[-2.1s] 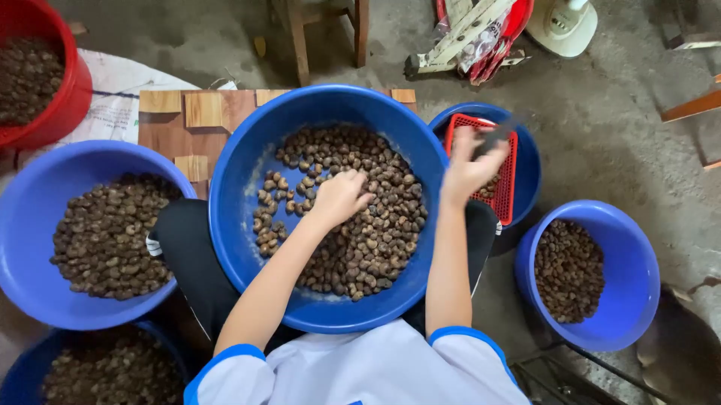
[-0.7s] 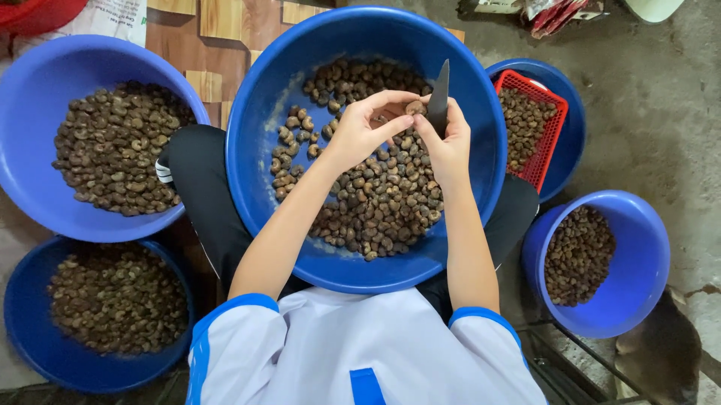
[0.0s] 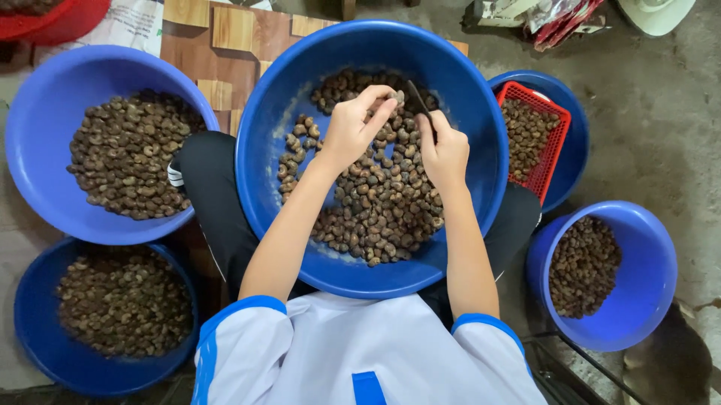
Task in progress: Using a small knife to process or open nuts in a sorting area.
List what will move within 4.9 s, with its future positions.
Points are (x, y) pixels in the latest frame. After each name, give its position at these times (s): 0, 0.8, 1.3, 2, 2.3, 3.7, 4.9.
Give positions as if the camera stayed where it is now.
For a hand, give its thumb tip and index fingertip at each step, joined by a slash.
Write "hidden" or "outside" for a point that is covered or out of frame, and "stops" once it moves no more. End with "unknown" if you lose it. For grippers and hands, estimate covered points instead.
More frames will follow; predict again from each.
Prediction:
small dark-bladed knife: (421, 106) (450, 103) (423, 118) (436, 103) (447, 106) (550, 113) (519, 99)
brown cashew nut: (398, 98) (419, 124) (407, 116) (415, 125) (427, 121) hidden hidden
left hand: (393, 104)/(397, 95) (414, 129)/(423, 133) (402, 116)/(408, 125) (411, 131)/(409, 129) (420, 131)/(422, 114) (422, 228)/(436, 209) (409, 198)/(397, 191)
right hand: (425, 114)/(418, 130) (427, 115)/(423, 114) (414, 117)/(409, 127) (429, 111)/(423, 131) (435, 118)/(429, 120) (539, 107)/(542, 99) (506, 101)/(504, 102)

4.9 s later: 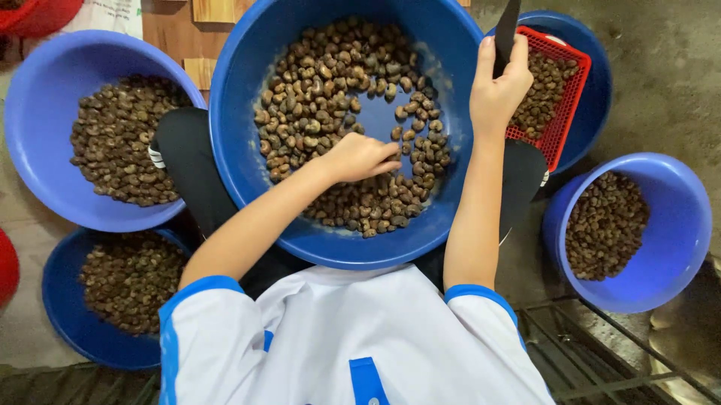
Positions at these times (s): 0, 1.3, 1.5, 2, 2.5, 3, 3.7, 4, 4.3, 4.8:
small dark-bladed knife: (505, 36) (397, 42) (391, 44) (416, 51) (384, 53) (393, 47) (390, 48) (407, 39) (507, 27) (447, 20)
brown cashew nut: hidden (373, 42) (367, 41) (388, 69) (356, 42) (369, 58) (352, 49) (368, 69) hidden hidden
left hand: (397, 163)/(385, 156) (367, 50)/(376, 53) (361, 53)/(369, 56) (387, 79)/(391, 63) (353, 57)/(353, 41) (362, 69)/(365, 55) (351, 57)/(353, 57) (367, 80)/(363, 68) (359, 78)/(352, 61) (360, 87)/(359, 84)
right hand: (490, 41)/(489, 43) (402, 59)/(406, 78) (395, 61)/(405, 79) (395, 64)/(395, 72) (387, 67)/(400, 82) (392, 61)/(400, 85) (391, 58)/(397, 85) (392, 55)/(392, 58) (462, 22)/(480, 24) (425, 23)/(452, 23)

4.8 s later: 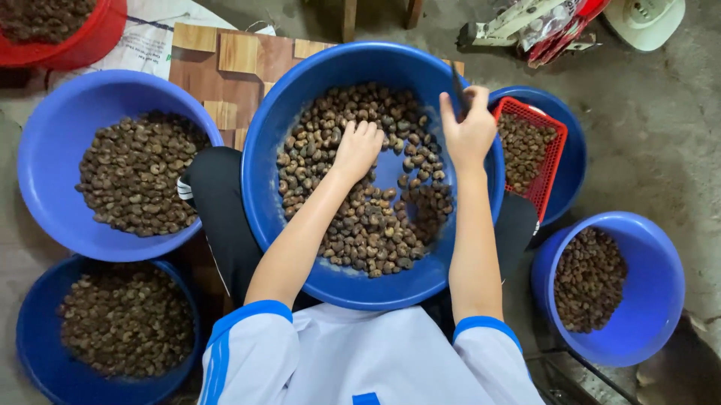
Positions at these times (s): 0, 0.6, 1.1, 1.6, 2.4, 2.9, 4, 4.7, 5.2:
small dark-bladed knife: (458, 92) (419, 96) (427, 96) (397, 108) (419, 98) (392, 109) (386, 118) (414, 97) (498, 96)
brown cashew nut: hidden (399, 113) (400, 113) (379, 99) (395, 117) (369, 95) (375, 122) hidden hidden
left hand: (375, 140)/(374, 137) (400, 123)/(392, 117) (395, 124)/(405, 120) (375, 108)/(385, 108) (394, 127)/(397, 109) (370, 108)/(366, 90) (379, 131)/(365, 133) (395, 139)/(389, 133) (393, 192)/(396, 178)
right hand: (441, 93)/(463, 95) (407, 112)/(404, 113) (411, 108)/(409, 107) (395, 117)/(404, 124) (401, 113)/(400, 119) (396, 118)/(404, 123) (390, 124)/(393, 130) (390, 124)/(401, 118) (479, 85)/(488, 88)

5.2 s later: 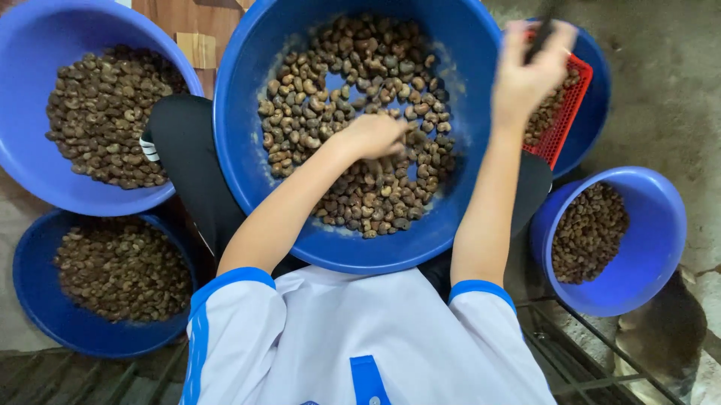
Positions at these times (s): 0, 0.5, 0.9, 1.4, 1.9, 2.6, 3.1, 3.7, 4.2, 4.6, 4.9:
small dark-bladed knife: (540, 37) (406, 61) (441, 31) (414, 38) (417, 46) (416, 49) (438, 39) (419, 59) (444, 29) (642, 65) (586, 48)
brown cashew nut: hidden hidden (409, 57) (393, 31) (397, 40) (392, 47) (389, 59) (401, 55) (412, 63) hidden hidden
left hand: (399, 146)/(403, 130) (375, 118)/(376, 83) (406, 72)/(397, 38) (390, 44)/(401, 44) (395, 54)/(403, 47) (392, 61)/(393, 39) (381, 67)/(387, 49) (399, 64)/(407, 66) (410, 76)/(404, 70) (388, 82)/(371, 42) (429, 164)/(430, 146)
right hand: (518, 21)/(529, 25) (411, 83)/(423, 73) (424, 52)/(415, 53) (421, 59)/(420, 64) (419, 56)/(431, 73) (413, 62)/(417, 82) (431, 55)/(430, 72) (415, 68)/(415, 81) (438, 46)/(429, 46) (626, 43)/(634, 43) (575, 38)/(617, 31)

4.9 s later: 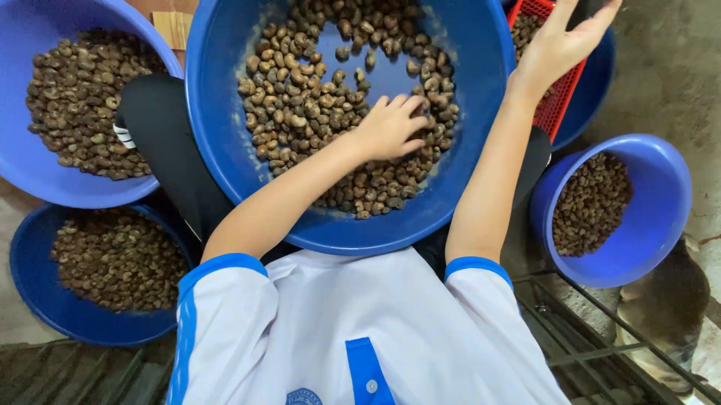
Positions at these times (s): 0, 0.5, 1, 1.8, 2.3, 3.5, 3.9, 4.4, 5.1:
small dark-bladed knife: (588, 7) (541, 2) (427, 6) outside (426, 19) (413, 19) (422, 6) (405, 26) (608, 32)
brown cashew nut: hidden hidden (396, 36) (394, 12) (382, 13) (378, 5) (395, 41) (380, 24) hidden
left hand: (422, 140)/(423, 121) (397, 151)/(391, 137) (395, 53)/(391, 14) (387, 26)/(400, 24) (380, 31)/(385, 17) (376, 21)/outside (389, 50)/(395, 28) (383, 38)/(382, 37) (428, 107)/(422, 80)
right hand: outside outside (413, 32)/(405, 31) (440, 21)/(434, 3) (426, 25)/(444, 44) (414, 32)/(424, 50) (411, 27)/(412, 36) (410, 37)/(408, 45) (603, 10)/outside

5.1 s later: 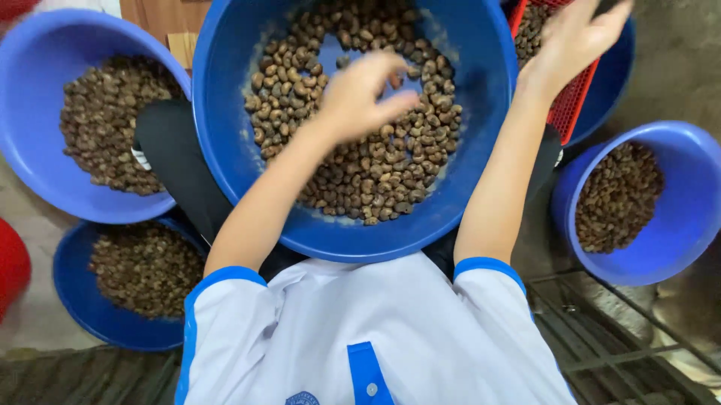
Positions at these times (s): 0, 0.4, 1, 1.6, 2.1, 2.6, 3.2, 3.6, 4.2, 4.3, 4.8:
small dark-bladed knife: (605, 7) hidden hidden outside outside outside outside (432, 7) (410, 13) (422, 12) (428, 16)
brown cashew nut: hidden hidden hidden hidden hidden hidden hidden (411, 30) (386, 16) (389, 22) (403, 34)
left hand: (415, 103)/(408, 77) (439, 145)/(468, 125) (479, 120)/(470, 83) (397, 92)/(366, 68) (441, 170)/(458, 153) (440, 85)/(440, 77) (443, 99)/(432, 103) (404, 35)/(416, 34) (385, 22)/(392, 27) (388, 32)/(392, 30) (398, 47)/(401, 29)

